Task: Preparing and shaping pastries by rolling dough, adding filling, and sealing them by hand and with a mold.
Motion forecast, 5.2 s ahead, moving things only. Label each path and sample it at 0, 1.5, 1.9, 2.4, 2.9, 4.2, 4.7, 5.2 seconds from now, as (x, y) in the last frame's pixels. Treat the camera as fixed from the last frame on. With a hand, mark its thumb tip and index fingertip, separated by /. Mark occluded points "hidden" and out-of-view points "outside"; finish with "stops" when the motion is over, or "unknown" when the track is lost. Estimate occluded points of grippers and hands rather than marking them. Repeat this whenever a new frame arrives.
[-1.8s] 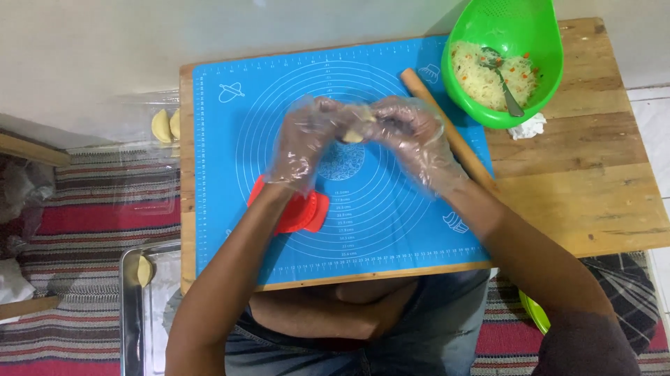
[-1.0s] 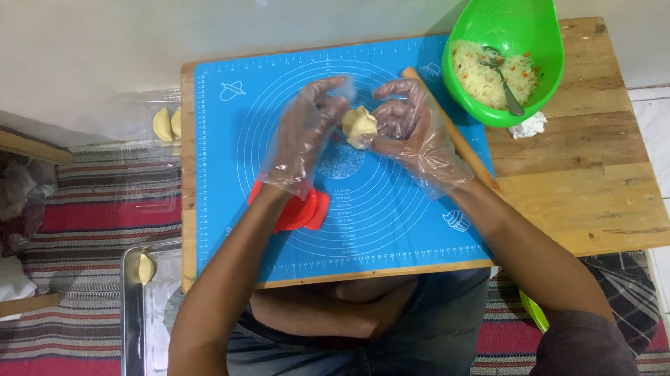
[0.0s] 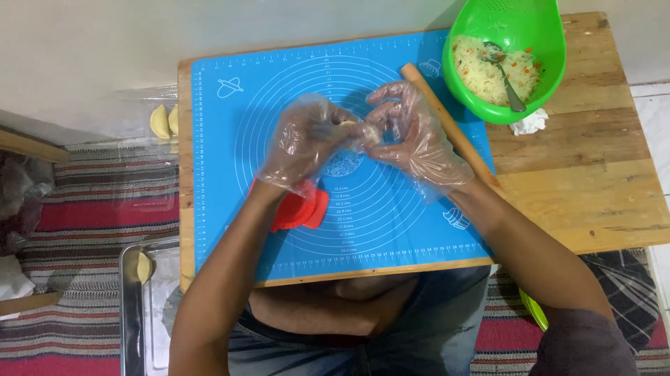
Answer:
small piece of pale dough: (358, 132) (354, 145) (348, 133) (356, 128) (352, 139) (357, 132) stops
left hand: (363, 136)/(355, 126) (358, 126)/(352, 124) (330, 94)/(333, 122) (345, 115)/(337, 126) (355, 123)/(346, 124) (370, 124)/(362, 121) (341, 101)/(331, 132) (356, 116)/(356, 121)
right hand: (367, 154)/(375, 95) (357, 152)/(367, 106) (356, 140)/(362, 124) (364, 143)/(365, 117) (358, 142)/(371, 107) (366, 137)/(383, 100) (364, 143)/(377, 106) (364, 141)/(382, 108)

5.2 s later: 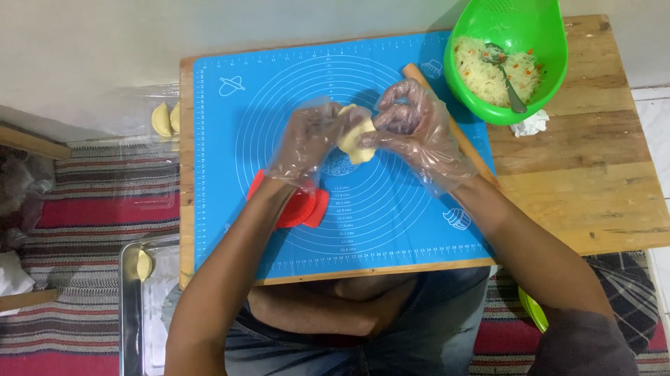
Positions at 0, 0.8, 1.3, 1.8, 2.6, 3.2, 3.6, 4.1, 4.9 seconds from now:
small piece of pale dough: (357, 135) (363, 121) (358, 121) (363, 118) (371, 108) (354, 181) (326, 175) stops
left hand: (358, 117)/(358, 122) (352, 119)/(357, 117) (337, 103)/(341, 119) (353, 121)/(357, 104) (361, 112)/(358, 96) (341, 100)/(315, 55) (336, 88)/(318, 59) (373, 122)/(301, 43) (357, 90)/(298, 27)
right hand: (365, 142)/(384, 108) (378, 118)/(386, 93) (362, 137)/(367, 113) (365, 134)/(371, 113) (383, 117)/(388, 103) (361, 185)/(353, 175) (318, 182)/(335, 168) (319, 198)/(307, 193) (317, 230)/(306, 236)

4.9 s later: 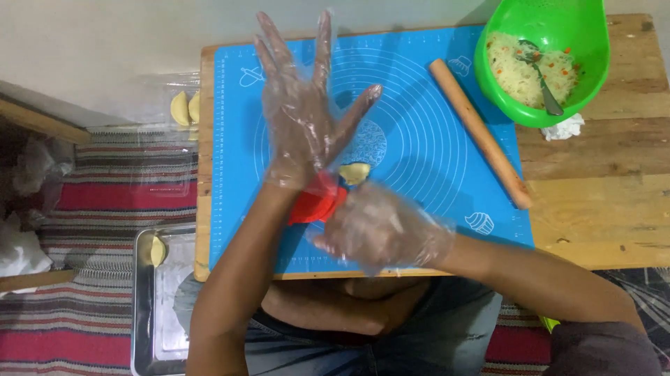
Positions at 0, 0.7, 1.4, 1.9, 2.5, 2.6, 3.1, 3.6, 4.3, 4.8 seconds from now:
left hand: (379, 84)/(321, 15) (404, 98)/(370, 38) (416, 106)/(351, 23) (208, 102)/(244, 15) (248, 117)/(237, 24) (243, 111)/(235, 19) (223, 96)/(242, 10) (429, 180)/(406, 105) (440, 172)/(433, 173) (451, 189)/(440, 189)
right hand: (331, 227)/(321, 233) (337, 194)/(319, 187) (333, 213)/(315, 202) (314, 189)/(337, 162) (333, 185)/(336, 180) (333, 192)/(329, 187) (323, 209)/(319, 204) (391, 102)/(519, 14) (428, 64)/(570, 5) (439, 89)/(462, 51)

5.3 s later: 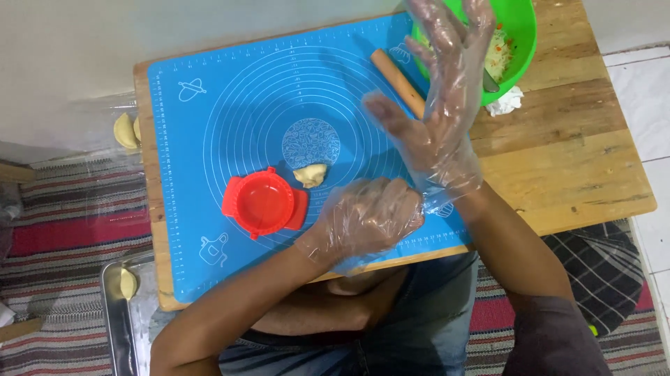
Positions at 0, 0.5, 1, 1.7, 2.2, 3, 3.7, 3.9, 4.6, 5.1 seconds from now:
small piece of pale dough: (310, 174) (310, 174) (310, 174) (310, 177) (320, 125) (321, 112) (325, 122) (327, 115) (326, 109) (323, 108)
left hand: (416, 195)/(404, 202) (419, 180)/(396, 160) (409, 191)/(409, 191) (267, 116)/(257, 99) (315, 132)/(317, 127) (315, 116)/(316, 112) (319, 111)/(321, 117) (313, 106)/(322, 110) (310, 104)/(315, 98) (303, 99)/(310, 86)
right hand: (361, 110)/(433, 6) (507, 115)/(510, 7) (447, 102)/(493, 12) (317, 187)/(319, 163) (329, 145)/(323, 107) (334, 132)/(335, 110) (335, 123)/(333, 106) (344, 107)/(337, 100) (335, 127)/(342, 87) (332, 128)/(333, 100)

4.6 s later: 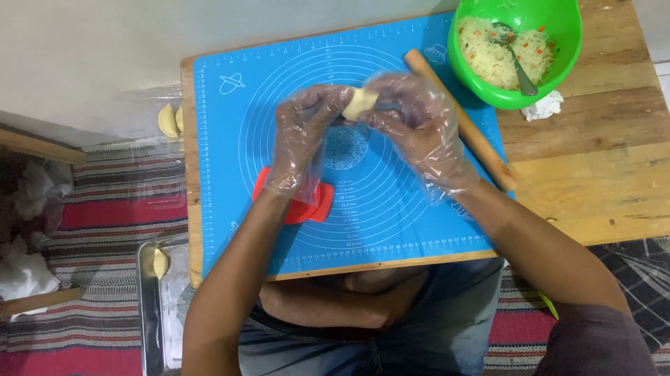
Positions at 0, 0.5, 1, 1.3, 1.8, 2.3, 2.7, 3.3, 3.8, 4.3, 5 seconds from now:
left hand: (345, 98)/(349, 93) (339, 92)/(346, 80) (346, 105)/(343, 85) (348, 107)/(341, 84) (362, 118)/(358, 87) (348, 102)/(349, 82) (346, 104)/(352, 88) (356, 107)/(358, 93) (358, 107)/(356, 90) (349, 104)/(348, 87) (346, 106)/(351, 76)
right hand: (367, 122)/(378, 82) (364, 123)/(368, 95) (365, 127)/(369, 96) (364, 129)/(367, 104) (365, 120)/(364, 84) (369, 123)/(372, 94) (374, 119)/(375, 101) (373, 117)/(375, 93) (375, 108)/(377, 77) (381, 101)/(385, 80) (367, 115)/(374, 100)

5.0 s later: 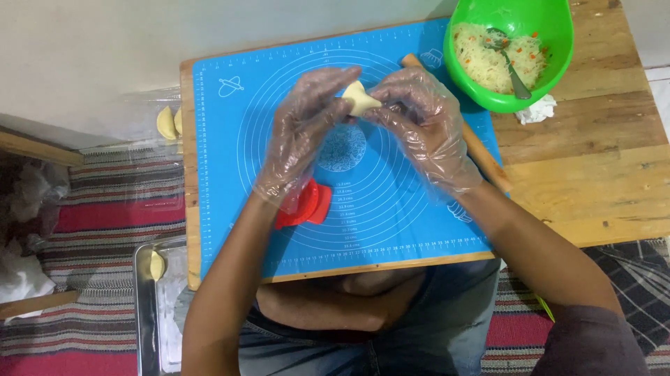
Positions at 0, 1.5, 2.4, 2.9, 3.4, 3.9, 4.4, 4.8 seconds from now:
small piece of pale dough: (360, 100) (361, 107) (363, 110) (369, 110) (359, 105) (363, 102) (362, 115) (366, 102)
left hand: (346, 106)/(351, 78) (355, 111)/(357, 98) (352, 110)/(357, 102) (358, 109)/(361, 101) (347, 102)/(349, 87) (349, 110)/(352, 94) (348, 110)/(355, 98) (364, 123)/(360, 90)
right hand: (367, 116)/(374, 102) (370, 120)/(371, 102) (383, 107)/(372, 101) (383, 102)/(378, 101) (369, 116)/(366, 99) (374, 119)/(373, 101) (378, 121)/(378, 112) (381, 116)/(388, 103)

